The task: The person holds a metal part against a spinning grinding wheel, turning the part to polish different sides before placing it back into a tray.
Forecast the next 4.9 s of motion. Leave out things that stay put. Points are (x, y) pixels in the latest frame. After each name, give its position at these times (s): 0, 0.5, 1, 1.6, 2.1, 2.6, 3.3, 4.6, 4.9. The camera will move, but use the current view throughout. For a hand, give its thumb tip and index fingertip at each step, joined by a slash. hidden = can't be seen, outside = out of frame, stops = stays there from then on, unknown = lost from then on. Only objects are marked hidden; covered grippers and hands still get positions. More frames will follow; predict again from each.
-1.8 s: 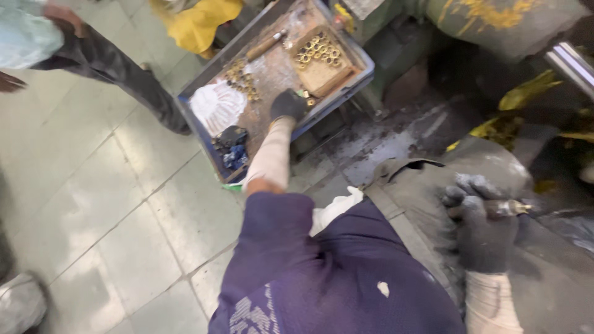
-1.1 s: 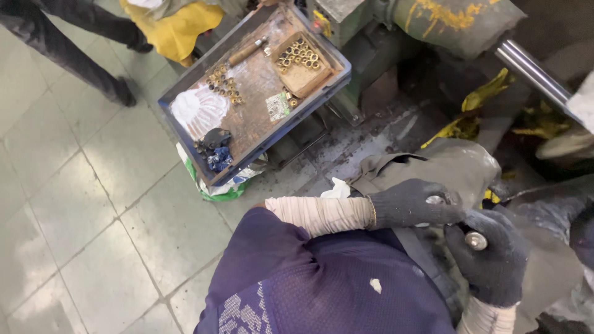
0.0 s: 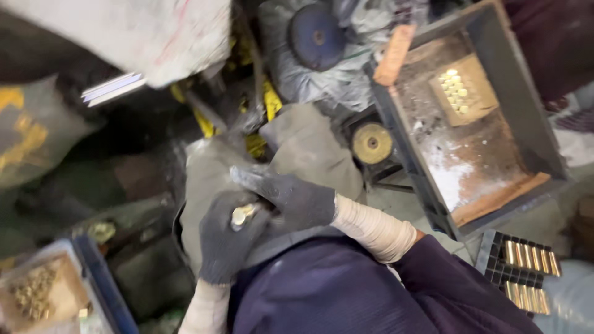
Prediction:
small brass cap: (240, 216) (216, 203) (228, 201) (227, 204) (221, 208) (280, 181) (260, 151) (265, 138) (265, 138)
wooden-handled holder tool: (254, 209) (240, 190) (251, 190) (247, 196) (242, 204) (284, 191) (273, 151) (272, 135) (271, 136)
orange polishing compound bar: (394, 55) (370, 47) (246, 143) (259, 138) (386, 52) (394, 72) (408, 112) stops
left hand: (263, 212)/(248, 199) (236, 196)/(219, 189) (247, 198)/(231, 187) (243, 201)/(228, 197) (239, 207)/(226, 199) (277, 202)/(257, 175) (200, 146)/(225, 148) (259, 139)/(255, 138) (263, 135)/(259, 139)
right hand: (260, 211)/(240, 177) (355, 64)/(382, 42) (229, 135)/(228, 145) (247, 131)/(240, 136) (372, 61)/(398, 39) (275, 204)/(261, 166) (259, 163)/(254, 142) (275, 129)/(279, 130) (271, 135)/(270, 131)

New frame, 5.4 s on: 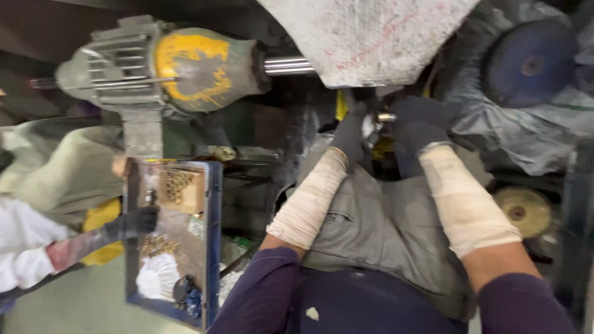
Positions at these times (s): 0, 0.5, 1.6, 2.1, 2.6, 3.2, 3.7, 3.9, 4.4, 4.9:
wooden-handled holder tool: (393, 118) (387, 117) (386, 116) (385, 116) (385, 115) (380, 114) (384, 112) stops
left hand: (366, 104)/(374, 116) (376, 115)/(368, 115) (371, 113)/(369, 114) (376, 113)/(370, 115) (371, 112)/(365, 112) (370, 110)/(371, 119) (374, 103)/(375, 111) (375, 109)/(371, 110) (371, 99)/(378, 110) (363, 101)/(380, 113)
right hand: (395, 121)/(397, 117) (397, 110)/(397, 113) (394, 110)/(394, 111) (390, 112)/(392, 109) (392, 111)/(392, 111) (387, 109)/(388, 111) (392, 107)/(394, 107) stops

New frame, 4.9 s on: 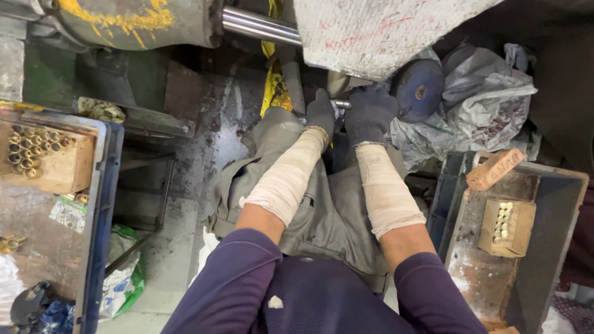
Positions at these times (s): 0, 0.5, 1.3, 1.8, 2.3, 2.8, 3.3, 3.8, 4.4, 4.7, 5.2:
small brass cap: (339, 103) (335, 104) (317, 92) (312, 93) (312, 93) (314, 94) (316, 95) (321, 95) (317, 95) (316, 93) (325, 93)
wooden-handled holder tool: (347, 105) (346, 106) (335, 93) (336, 94) (337, 94) (337, 94) (337, 96) (339, 96) (342, 96) stops
left hand: (322, 90)/(337, 107) (323, 95)/(326, 105) (299, 80)/(311, 89) (288, 79)/(303, 89) (287, 76)/(304, 87) (290, 81)/(304, 88) (292, 82)/(303, 90) (300, 81)/(314, 87) (293, 79)/(311, 90) (297, 81)/(308, 86) (303, 81)/(324, 82)
right hand: (356, 102)/(357, 101) (358, 101)/(356, 102) (348, 90)/(344, 91) (346, 91)/(345, 92) (347, 93)/(346, 91) (346, 94)/(345, 95) (349, 98)/(346, 94) (349, 98)/(349, 96) (351, 99)/(351, 95) (352, 95)/(350, 93) (348, 91)/(353, 92)

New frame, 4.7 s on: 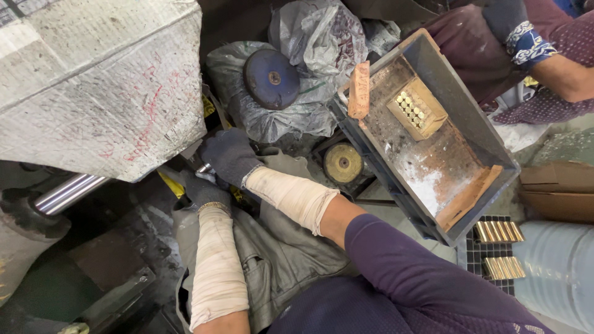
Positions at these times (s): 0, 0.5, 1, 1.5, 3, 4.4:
small brass cap: (202, 169) (208, 163) (227, 149) (224, 143) (222, 139) (218, 141)
wooden-handled holder tool: (209, 165) (213, 160) (224, 154) (221, 147) (218, 145) (215, 147)
left hand: (188, 166)/(203, 160) (191, 163)/(210, 148) (219, 145)/(225, 146) (221, 142)/(218, 144) (204, 138)/(220, 136) (206, 139)/(212, 139)
right hand: (216, 159)/(214, 158) (213, 157)/(219, 152) (226, 151)/(230, 146) (223, 146)/(226, 141) (220, 146)/(222, 141) (217, 147)/(219, 142)

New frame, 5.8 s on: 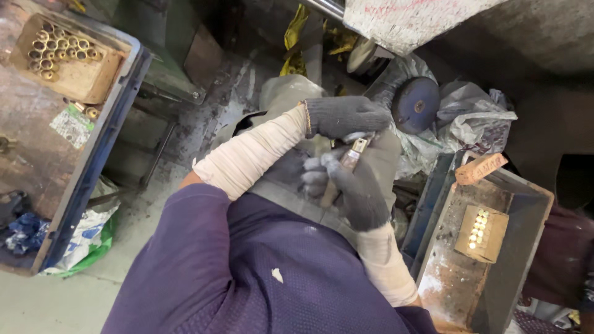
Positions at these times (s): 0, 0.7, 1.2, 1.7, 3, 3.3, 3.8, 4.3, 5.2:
small brass cap: (359, 146) (366, 145) (367, 102) stops
wooden-handled holder tool: (340, 178) (358, 166) (376, 107) (371, 100) (373, 98) (372, 96) (371, 104) stops
left hand: (387, 126)/(373, 134) (388, 124)/(370, 127) (360, 101)/(353, 93) (357, 99)/(350, 97) (363, 99)/(359, 105) (363, 105)/(359, 109) (358, 101)/(355, 107) stops
right hand: (333, 163)/(321, 161) (345, 168)/(344, 143) (382, 107)/(384, 104) (381, 108)/(380, 104) (382, 104)/(384, 100) (380, 101)/(378, 92) (378, 112)/(383, 108) (378, 109)/(379, 105) (376, 111)/(380, 113)

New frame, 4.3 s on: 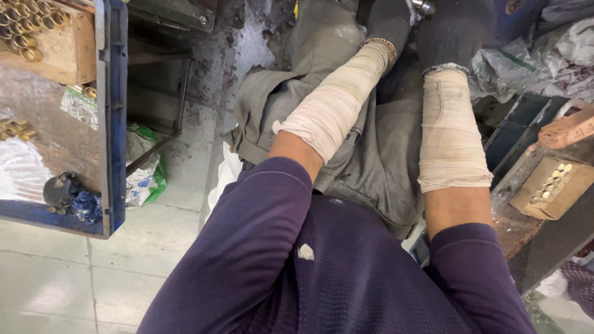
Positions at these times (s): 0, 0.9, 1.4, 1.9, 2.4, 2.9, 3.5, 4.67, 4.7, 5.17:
small brass cap: (419, 4) (420, 2) (436, 3) outside outside outside (381, 125) (396, 68) (397, 55) (393, 25)
wooden-handled holder tool: (427, 8) (427, 5) (447, 7) outside outside outside (381, 149) (396, 95) (400, 81) (402, 32)
left hand: (409, 2)/(402, 10) (408, 0)/(403, 9) outside outside outside (388, 14)/outside (392, 83)/(383, 97) (398, 25)/(391, 44) (396, 14)/(391, 33) (385, 21)/(376, 4)
right hand: (438, 20)/(441, 12) (435, 19)/(442, 21) (443, 19)/(457, 21) outside outside outside (358, 152)/(363, 131) (374, 105)/(376, 106) (379, 89)/(381, 94) (410, 34)/(415, 35)

